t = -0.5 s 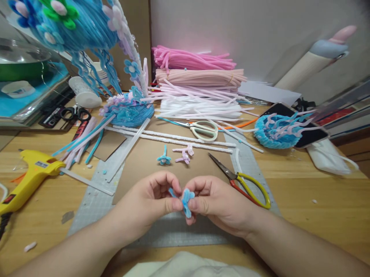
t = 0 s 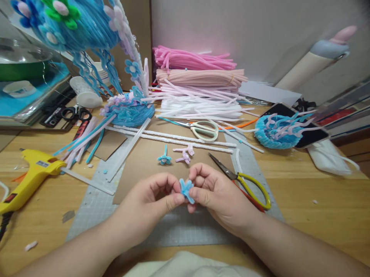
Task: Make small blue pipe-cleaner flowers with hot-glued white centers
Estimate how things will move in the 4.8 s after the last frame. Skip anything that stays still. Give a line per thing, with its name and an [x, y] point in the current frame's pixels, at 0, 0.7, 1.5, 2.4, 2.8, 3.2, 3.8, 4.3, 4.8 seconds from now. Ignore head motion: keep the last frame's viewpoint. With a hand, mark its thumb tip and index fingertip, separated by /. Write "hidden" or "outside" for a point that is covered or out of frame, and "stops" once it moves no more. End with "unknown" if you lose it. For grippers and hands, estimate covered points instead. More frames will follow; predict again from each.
light blue pipe-cleaner flower: [186, 191] [183, 185] [183, 196] [180, 192] [180, 187] [178, 198] [178, 199] [177, 202] [180, 207]
left hand: [190, 195]/[184, 199] [175, 196]/[185, 194] [187, 198]/[185, 200] [175, 194]/[180, 194] [183, 189]/[182, 184] [188, 199]/[181, 202] [188, 208]/[182, 206] [182, 207]/[180, 204] [184, 211]/[183, 208]
right hand: [186, 191]/[190, 183] [179, 192]/[178, 181] [184, 197]/[180, 198] [186, 185]/[188, 194] [185, 194]/[186, 200] [184, 195]/[187, 198] [186, 200]/[191, 206] [192, 202]/[183, 200] [202, 200]/[187, 207]

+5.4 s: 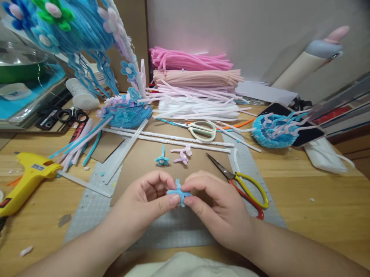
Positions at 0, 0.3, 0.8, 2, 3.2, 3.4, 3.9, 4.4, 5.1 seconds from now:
light blue pipe-cleaner flower: [179, 193] [183, 196] [181, 199] [186, 218] [182, 197] [185, 193] [183, 189] [178, 197] [182, 203]
left hand: [185, 195]/[176, 192] [179, 192]/[177, 194] [181, 199]/[181, 198] [187, 210]/[181, 203] [180, 198]/[177, 190] [183, 209]/[178, 200] [170, 195]/[182, 199] [174, 183]/[175, 182] [188, 212]/[173, 201]
right hand: [187, 201]/[181, 195] [186, 191]/[182, 191] [187, 201]/[182, 206] [188, 211]/[186, 215] [190, 202]/[185, 206] [192, 200]/[189, 206] [191, 195]/[187, 202] [192, 194]/[182, 200] [190, 200]/[186, 207]

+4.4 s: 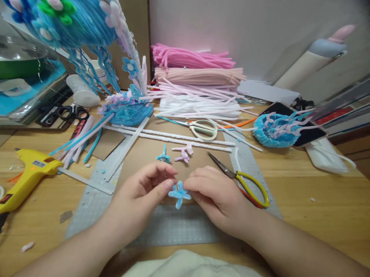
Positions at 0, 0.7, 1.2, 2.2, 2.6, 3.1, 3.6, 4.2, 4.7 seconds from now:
light blue pipe-cleaner flower: [179, 195] [184, 200] [182, 192] [180, 190] [181, 188] [182, 187] [183, 188] [179, 190] [177, 190]
left hand: [176, 181]/[177, 180] [190, 209]/[175, 199] [185, 190]/[181, 184] [186, 191]/[184, 186] [188, 195]/[181, 191] [188, 193]/[183, 191] [186, 193]/[186, 194] [185, 190]/[180, 189] [188, 190]/[184, 191]
right hand: [194, 192]/[184, 198] [191, 197]/[188, 204] [193, 196]/[184, 194] [192, 199]/[187, 201] [190, 200]/[182, 199] [189, 199]/[188, 206] [186, 195]/[192, 198] [189, 197]/[181, 195] [185, 204]/[187, 213]

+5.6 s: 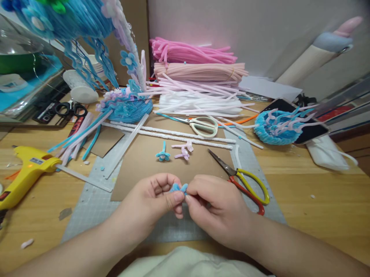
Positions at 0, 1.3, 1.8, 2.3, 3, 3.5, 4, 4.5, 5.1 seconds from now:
left hand: [190, 193]/[182, 193] [190, 198]/[186, 199] [186, 192]/[181, 195] [188, 199]/[184, 199] [184, 186]/[180, 191] [188, 194]/[184, 197] [183, 179]/[177, 184] [184, 184]/[178, 188] [181, 188]/[174, 194]
right hand: [188, 197]/[189, 213] [191, 196]/[197, 207] [192, 194]/[184, 199] [185, 196]/[192, 202] [188, 196]/[185, 201] [189, 196]/[194, 202] [185, 180]/[185, 184] [183, 189]/[180, 194] [185, 195]/[181, 198]

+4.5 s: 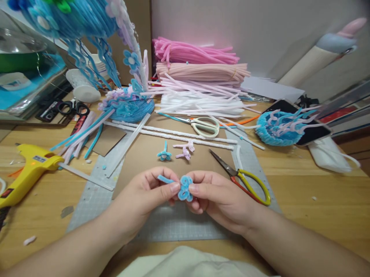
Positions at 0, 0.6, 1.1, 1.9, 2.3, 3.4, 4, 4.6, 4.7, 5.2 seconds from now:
light blue pipe-cleaner flower: [185, 189] [185, 193] [188, 185] [190, 194] [188, 197] [187, 188] [179, 184] [181, 191] [183, 188] [181, 184]
left hand: [186, 184]/[180, 187] [184, 187]/[176, 193] [189, 202]/[186, 211] [185, 192]/[184, 196] [187, 197]/[183, 197] [179, 183]/[181, 179] [188, 185]/[179, 181] [188, 188]/[189, 197] [188, 188]/[187, 194] [190, 189]/[184, 188]
right hand: [185, 189]/[182, 193] [187, 194]/[183, 197] [188, 186]/[190, 189] [194, 187]/[192, 193] [188, 197]/[188, 196] [183, 187]/[187, 187] [178, 186]/[185, 189] [180, 193]/[185, 196] [182, 189]/[186, 190] [181, 189]/[185, 197]

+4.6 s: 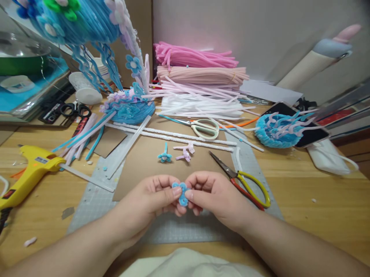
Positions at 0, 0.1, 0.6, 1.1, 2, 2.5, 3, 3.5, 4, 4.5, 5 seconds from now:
light blue pipe-cleaner flower: [182, 192] [183, 189] [181, 186] [180, 194] [177, 184] [178, 184] [180, 190] [179, 193] [181, 193] [181, 194] [182, 197]
left hand: [188, 189]/[189, 199] [188, 189]/[187, 195] [190, 191]/[184, 190] [186, 197]/[183, 202] [182, 183]/[178, 184] [188, 185]/[181, 184] [188, 189]/[180, 190] [183, 184]/[180, 194] [184, 189]/[182, 199] [187, 189]/[178, 195] [192, 193]/[184, 197]
right hand: [180, 195]/[185, 197] [182, 190]/[186, 192] [181, 191]/[185, 199] [186, 197]/[191, 206] [182, 190]/[184, 194] [183, 193]/[182, 204] [185, 189]/[188, 197] [187, 200]/[181, 202] [187, 198]/[183, 197] [187, 197]/[182, 201] [191, 199]/[186, 195]

